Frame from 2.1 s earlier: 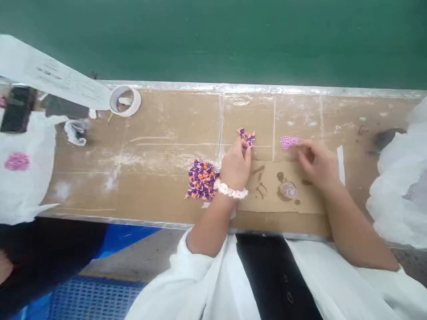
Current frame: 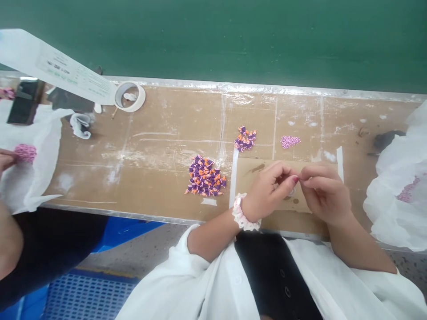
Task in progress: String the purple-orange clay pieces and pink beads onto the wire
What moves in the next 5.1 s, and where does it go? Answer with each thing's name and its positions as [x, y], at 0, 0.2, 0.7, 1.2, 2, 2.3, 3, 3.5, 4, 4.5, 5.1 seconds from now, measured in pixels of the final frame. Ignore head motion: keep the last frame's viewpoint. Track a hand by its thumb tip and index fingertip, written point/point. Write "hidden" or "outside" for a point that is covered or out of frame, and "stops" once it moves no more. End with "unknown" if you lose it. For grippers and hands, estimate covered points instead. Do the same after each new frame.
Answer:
purple-orange clay piece: hidden hidden hidden hidden [264, 173] [283, 179] [288, 182] [281, 173] [242, 142] hidden hidden
tiny pink bead: [300, 179] [299, 180] [295, 184] [293, 188] [300, 182] [295, 185] [293, 188] hidden hidden hidden hidden
tiny pink bead: hidden hidden hidden hidden hidden hidden hidden hidden hidden [294, 158] [294, 177]
left hand: [299, 177]/[294, 185] [297, 178]/[291, 189] [296, 185]/[293, 190] [221, 187]/[221, 187] [269, 179]/[263, 182] [295, 178]/[285, 188] [297, 180]/[284, 188] [288, 170]/[276, 177] [247, 147]/[247, 140] [285, 167]/[284, 170] [295, 176]/[290, 180]
right hand: [303, 182]/[306, 192] [300, 183]/[301, 193] [295, 187]/[300, 190] [298, 192]/[297, 191] [306, 187]/[321, 184] [297, 193]/[309, 201] [296, 193]/[302, 197] [293, 185]/[295, 181] [297, 151]/[292, 148] [294, 157]/[295, 161] [296, 180]/[301, 174]

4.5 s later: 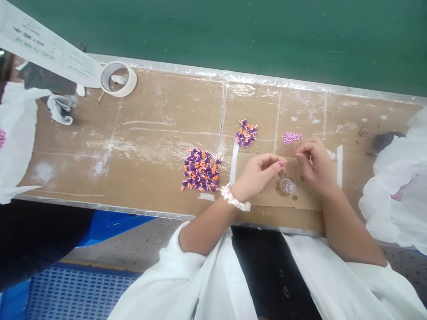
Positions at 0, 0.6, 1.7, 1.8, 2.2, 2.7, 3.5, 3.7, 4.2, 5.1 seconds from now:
purple-orange clay piece: hidden hidden hidden hidden hidden hidden [251, 176] [281, 177] [289, 181] [293, 185]
tiny pink bead: [296, 155] [297, 173] [292, 179] [290, 181] hidden hidden hidden [297, 182] [294, 186] [298, 187]
left hand: [288, 163]/[286, 166] [300, 173]/[293, 176] [249, 164]/[250, 168] [233, 162]/[234, 166] [209, 177]/[212, 178] [219, 185]/[211, 187] [255, 177]/[248, 185] [291, 176]/[281, 187] [297, 179]/[287, 190] [302, 183]/[292, 192]
right hand: [297, 153]/[297, 157] [299, 177]/[306, 171] [299, 186]/[294, 183] [297, 188]/[292, 186] [302, 186]/[299, 181] [302, 183]/[303, 184] [302, 187]/[315, 183] [297, 189]/[309, 190] [296, 191]/[310, 200] [299, 193]/[312, 211]

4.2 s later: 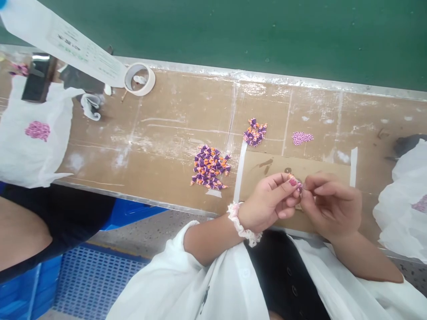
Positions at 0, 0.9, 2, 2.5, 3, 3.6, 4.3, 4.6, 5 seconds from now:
purple-orange clay piece: [296, 182] [300, 186] [303, 188] [304, 188] [300, 183] [301, 182] [302, 182] [300, 185] [301, 187]
tiny pink bead: [302, 188] [306, 189] [311, 193] [310, 192] [307, 192] [308, 188] [310, 192] stops
left hand: [305, 181]/[294, 191] [309, 184]/[298, 193] [317, 194]/[301, 195] [317, 191]/[300, 193] [315, 188]/[296, 190] [311, 184]/[298, 187] [309, 189]/[302, 189] [307, 189]/[301, 189] [307, 193]/[304, 190]
right hand: [303, 193]/[317, 203] [306, 194]/[320, 214] [311, 198]/[324, 222] [306, 197]/[325, 218] [305, 193]/[316, 210] [305, 191]/[317, 208] [310, 197]/[322, 219] [311, 195]/[321, 208] [311, 192]/[310, 201]

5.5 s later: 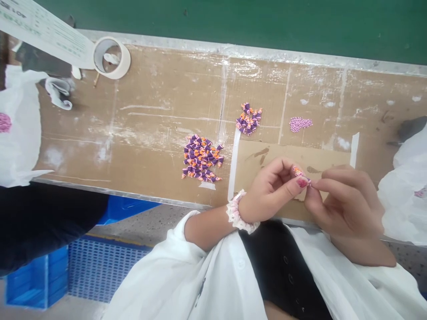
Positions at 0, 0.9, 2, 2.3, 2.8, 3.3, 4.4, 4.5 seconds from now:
tiny pink bead: hidden hidden hidden hidden [307, 145] [310, 167] [310, 172] [308, 171]
left hand: [309, 181]/[298, 182] [310, 180]/[292, 184] [247, 133]/[245, 127] [251, 138]/[252, 133] [296, 163]/[297, 165] [314, 171]/[304, 176] [303, 178]/[304, 178] [303, 177]/[303, 177]
right hand: [308, 185]/[308, 194] [305, 187]/[308, 198] [315, 134]/[315, 128] [312, 133]/[310, 133] [308, 155]/[311, 148] [309, 175]/[320, 169] [311, 178]/[318, 177] [310, 177]/[314, 176]

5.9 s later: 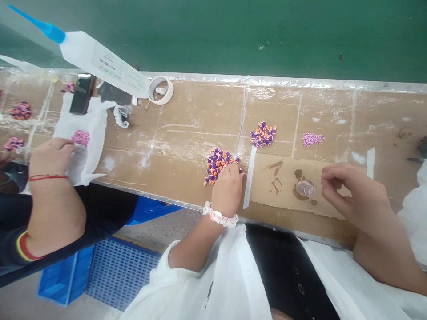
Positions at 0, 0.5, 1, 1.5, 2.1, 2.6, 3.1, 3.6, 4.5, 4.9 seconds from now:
purple-orange clay piece: hidden [269, 178] [293, 186] [307, 191] [309, 192] [305, 184] [260, 136] hidden hidden hidden
tiny pink bead: hidden [308, 184] [317, 187] [314, 195] [312, 196] hidden hidden hidden hidden hidden
left hand: [240, 172]/[240, 173] [271, 184]/[267, 179] [298, 183]/[295, 187] [309, 185]/[303, 187] [312, 188]/[305, 187] [309, 185]/[301, 181] [266, 140]/[264, 123] [284, 157]/[277, 130] [330, 186]/[320, 186] [332, 183]/[321, 186]
right hand: [323, 185]/[322, 183] [315, 192]/[312, 195] [321, 192]/[331, 199] [316, 202]/[325, 208] [315, 199]/[322, 212] [310, 195]/[305, 200] [327, 145]/[322, 142] [325, 144]/[321, 147] [322, 185]/[322, 186] [325, 186]/[331, 184]

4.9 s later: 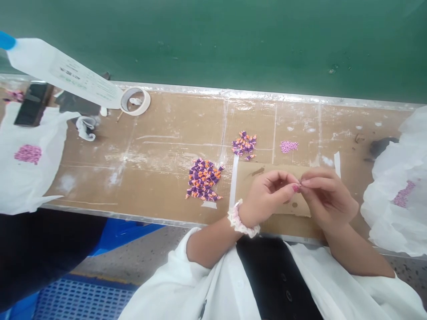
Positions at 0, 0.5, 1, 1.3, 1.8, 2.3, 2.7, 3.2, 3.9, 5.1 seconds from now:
purple-orange clay piece: hidden hidden hidden hidden hidden hidden hidden [249, 165] [280, 187] [290, 192]
tiny pink bead: [300, 184] [301, 185] [298, 184] [299, 185] [299, 184] [294, 186] [291, 187] [288, 189] [297, 188] [293, 195]
left hand: [303, 186]/[296, 189] [300, 186]/[296, 191] [297, 185]/[294, 191] [298, 185]/[295, 193] [298, 188]/[295, 193] [220, 169]/[219, 169] [220, 167]/[222, 171] [248, 168]/[248, 171] [285, 184]/[277, 187] [294, 191]/[284, 189]
right hand: [300, 189]/[303, 187] [302, 191]/[307, 184] [300, 190]/[300, 188] [300, 192]/[304, 188] [299, 191]/[301, 190] [299, 193]/[292, 188] [300, 193]/[299, 189] [294, 196]/[293, 198] [299, 193]/[308, 199] [297, 200]/[302, 202]

